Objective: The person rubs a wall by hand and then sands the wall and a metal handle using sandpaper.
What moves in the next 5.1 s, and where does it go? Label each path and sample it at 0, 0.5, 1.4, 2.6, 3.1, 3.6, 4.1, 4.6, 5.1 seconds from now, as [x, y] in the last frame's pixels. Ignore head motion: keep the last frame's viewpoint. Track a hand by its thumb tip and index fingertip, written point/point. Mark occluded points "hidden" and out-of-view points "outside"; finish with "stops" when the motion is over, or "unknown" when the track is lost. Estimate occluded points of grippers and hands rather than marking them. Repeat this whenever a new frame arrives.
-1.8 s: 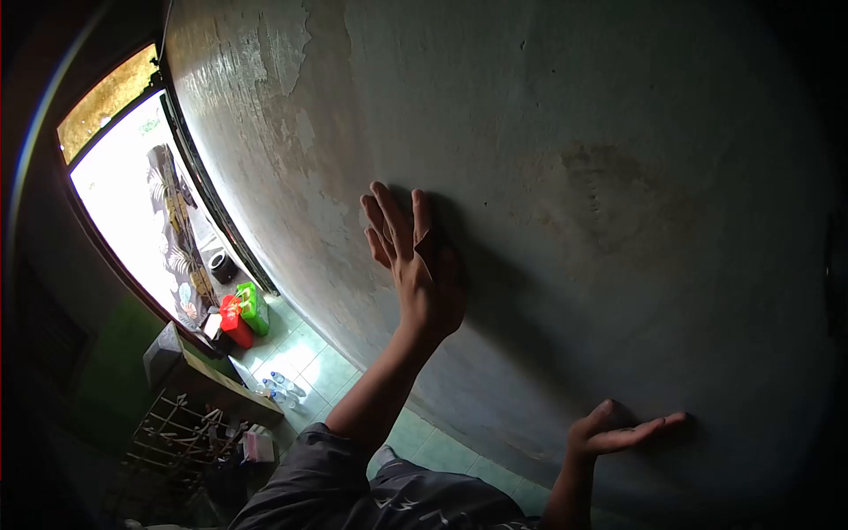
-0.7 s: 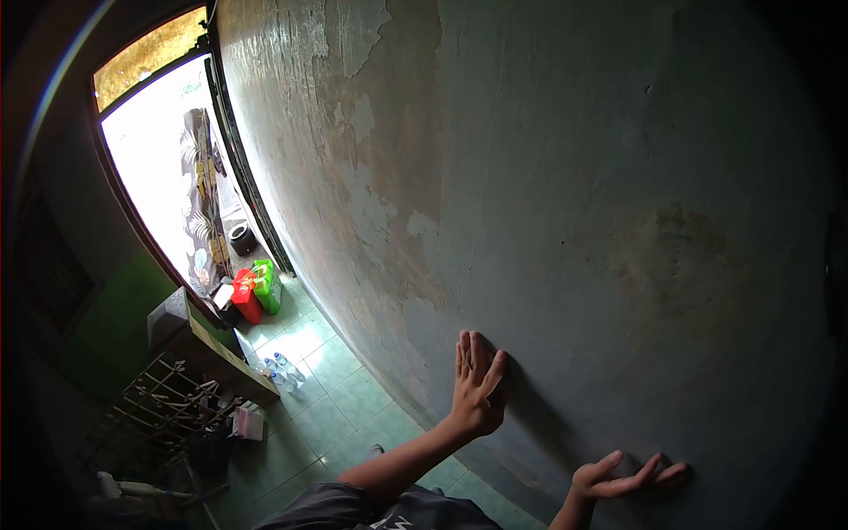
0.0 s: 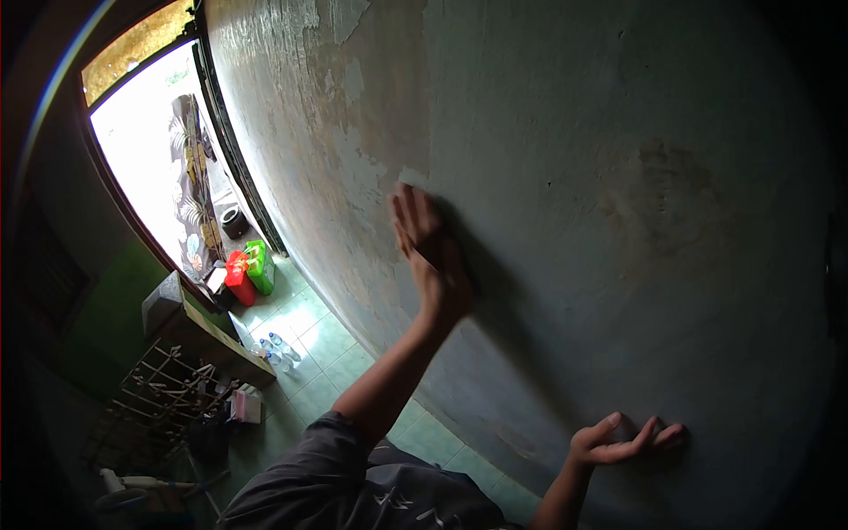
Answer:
small piece of sandpaper: [427, 231] [408, 226] [397, 205] [740, 74] hidden hidden hidden [756, 386] hidden
left hand: [472, 255]/[455, 209] [420, 221]/[392, 184] [415, 211]/[403, 170] [749, 145]/[745, 70] unknown
right hand: [625, 417]/[661, 415] [625, 417]/[659, 415] [613, 398]/[665, 413] [708, 478]/[743, 475] [709, 480]/[743, 478] [709, 482]/[742, 479] [711, 483]/[745, 480] [711, 505]/[744, 485] unknown

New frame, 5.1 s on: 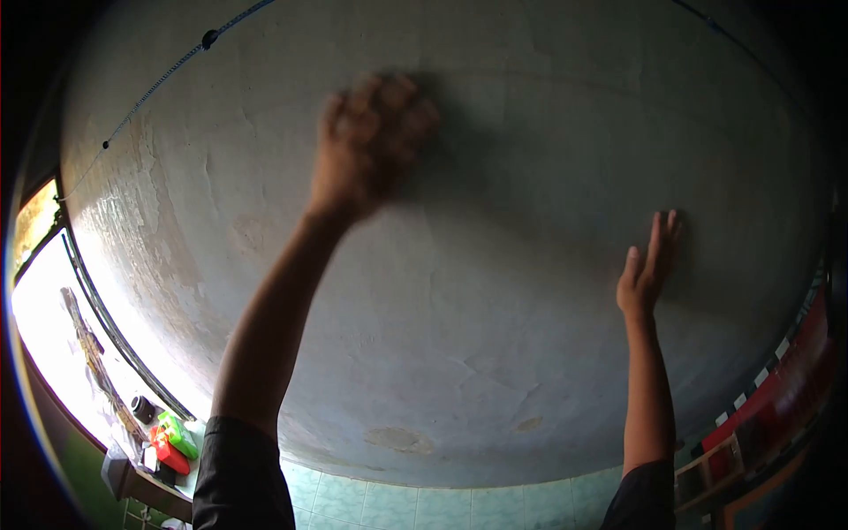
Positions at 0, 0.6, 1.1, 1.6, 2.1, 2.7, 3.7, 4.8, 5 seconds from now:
small piece of sandpaper: [395, 130] [532, 156] [582, 261] [555, 290] [570, 295] [576, 272] [581, 222] [439, 256] [419, 256]
left hand: [407, 151]/[427, 111] [533, 160]/[554, 128] [590, 269]/[627, 254] [551, 297]/[585, 285] [562, 277]/[593, 255] [567, 278]/[605, 263] [570, 232]/[608, 226] [421, 283]/[418, 277] [399, 278]/[392, 271]
right hand: [634, 246]/[659, 213] [660, 254]/[676, 218] [662, 258]/[676, 225] [662, 260]/[675, 228] [664, 261]/[678, 230] [664, 257]/[680, 227] [657, 260]/[679, 230] [583, 288]/[609, 252] [513, 289]/[521, 255]

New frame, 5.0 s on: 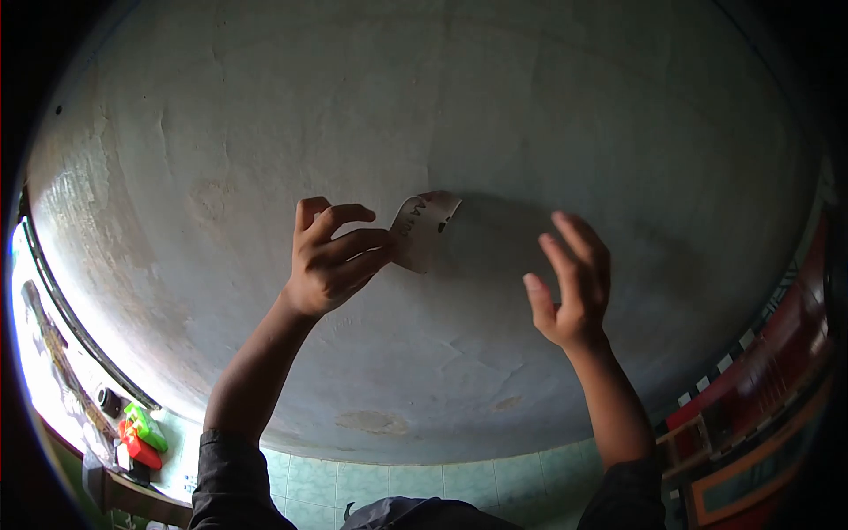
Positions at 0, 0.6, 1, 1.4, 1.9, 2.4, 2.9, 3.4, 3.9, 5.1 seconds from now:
small piece of sandpaper: [423, 231] [402, 238] [394, 245] [462, 203] [667, 175] [740, 166] [756, 175] [742, 189] [682, 169] [689, 208]
left hand: [396, 256]/[391, 248] [358, 281]/[362, 261] [312, 328]/[311, 310] [333, 335]/[318, 309] [438, 338]/[421, 302] [472, 325]/[437, 298] [468, 323]/[437, 296] [477, 328]/[442, 299] [469, 329]/[438, 303] [514, 316]/[486, 291]
right hand: [531, 273]/[546, 236] [407, 271]/[392, 229] [383, 275]/[385, 220] [477, 213]/[436, 194] [662, 186]/[659, 157] [723, 150]/[710, 157] [753, 163]/[747, 157] [742, 186]/[746, 177] [696, 175]/[705, 154] [700, 213]/[707, 192]

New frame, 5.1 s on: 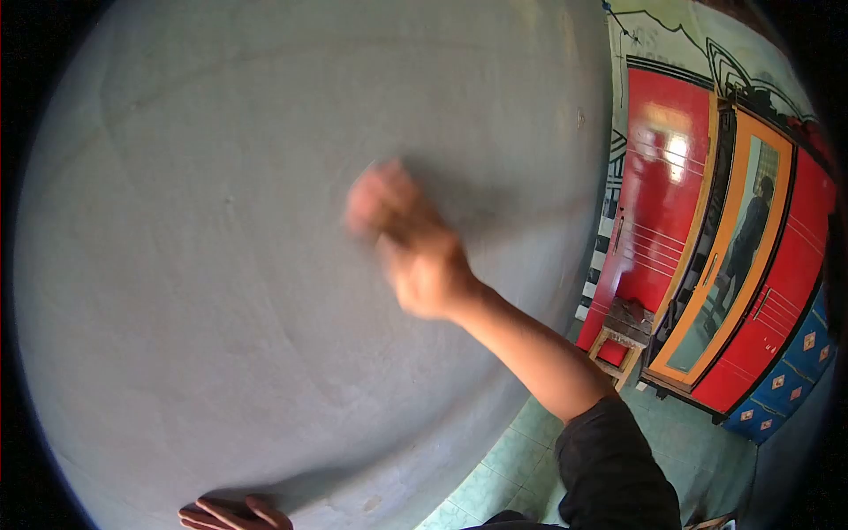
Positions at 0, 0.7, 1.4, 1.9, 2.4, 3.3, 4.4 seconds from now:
small piece of sandpaper: [375, 215] [544, 126] [558, 108] [499, 111] [400, 247] [374, 154] [581, 93]
left hand: [246, 494]/[194, 497] [418, 357]/[381, 346] [438, 339]/[411, 323] [295, 329]/[239, 273] [192, 315]/[132, 230] [197, 318]/[139, 240] [475, 179]/[452, 121]
right hand: [404, 204]/[392, 168] [538, 137]/[543, 117] [550, 118]/[546, 106] [495, 136]/[494, 105] [400, 289]/[381, 282] [377, 187]/[353, 164] [565, 98]/[567, 85]

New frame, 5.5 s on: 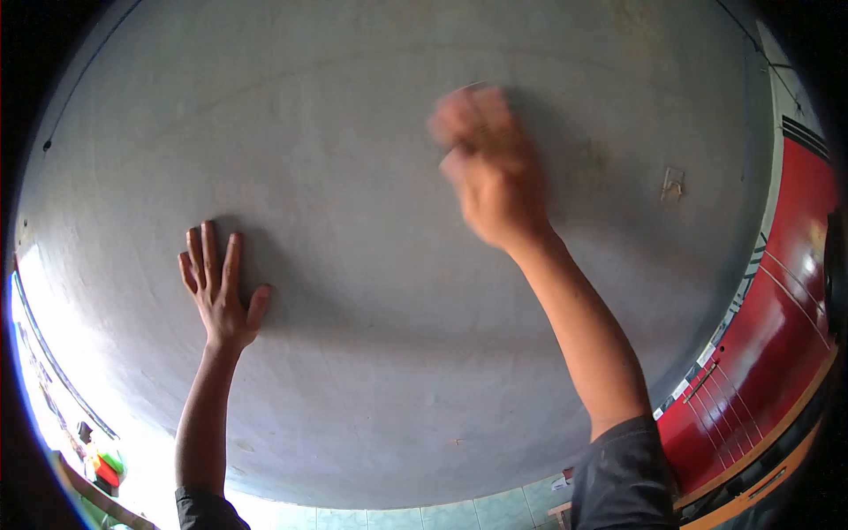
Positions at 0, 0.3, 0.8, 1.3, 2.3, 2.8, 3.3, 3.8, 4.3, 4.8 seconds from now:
small piece of sandpaper: [469, 122] [475, 82] [206, 217] [236, 187] [516, 166] [638, 154] [615, 142] [618, 145] [589, 150] [569, 169]
left hand: [266, 280]/[235, 231] [216, 290]/[190, 242] [171, 297]/[151, 260] [145, 301]/[124, 270] [315, 264]/[312, 213] [428, 248]/[406, 180] [421, 244]/[406, 187] [418, 245]/[399, 188] [414, 246]/[398, 190] [409, 247]/[395, 193]
right hand: [461, 154]/[449, 126] [450, 100]/[452, 77] [208, 250]/[201, 237] [248, 214]/[222, 201] [506, 203]/[493, 172] [601, 175]/[605, 149] [601, 167]/[608, 139] [603, 163]/[602, 139] [588, 170]/[587, 149] [573, 189]/[564, 169]

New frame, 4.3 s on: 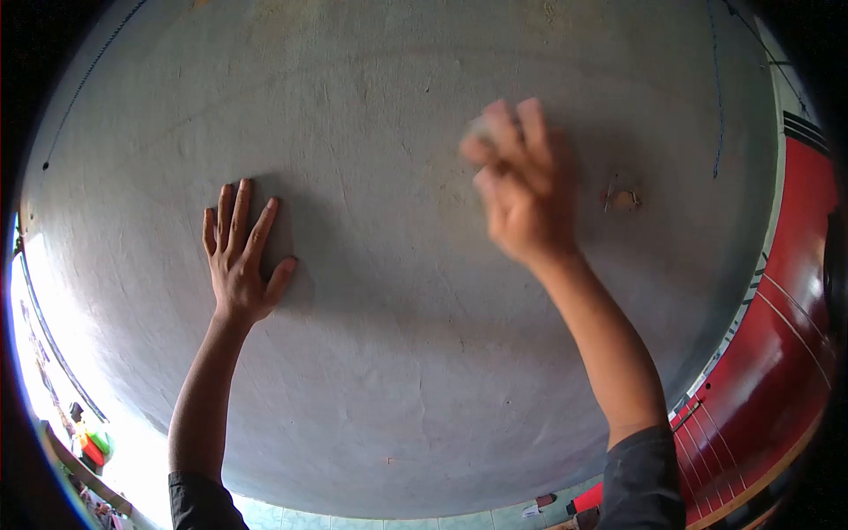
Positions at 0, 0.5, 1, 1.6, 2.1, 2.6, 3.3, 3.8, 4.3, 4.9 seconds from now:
small piece of sandpaper: [488, 140] [463, 166] [457, 173] [468, 159] [457, 168] [477, 154] [514, 166] [439, 163] [433, 161] [441, 163]
left hand: [294, 253]/[276, 198] [292, 254]/[275, 201] [292, 255]/[275, 202] [292, 263]/[276, 209] [257, 268]/[241, 216] [224, 274]/[203, 224] stops
right hand: [489, 165]/[484, 138] [466, 189]/[458, 166] [449, 211]/[435, 189] [476, 177]/[464, 158] [439, 204]/[429, 171] [456, 172]/[464, 146] [489, 176]/[505, 155] [429, 184]/[446, 156] [414, 196]/[423, 156] [420, 199]/[431, 158]

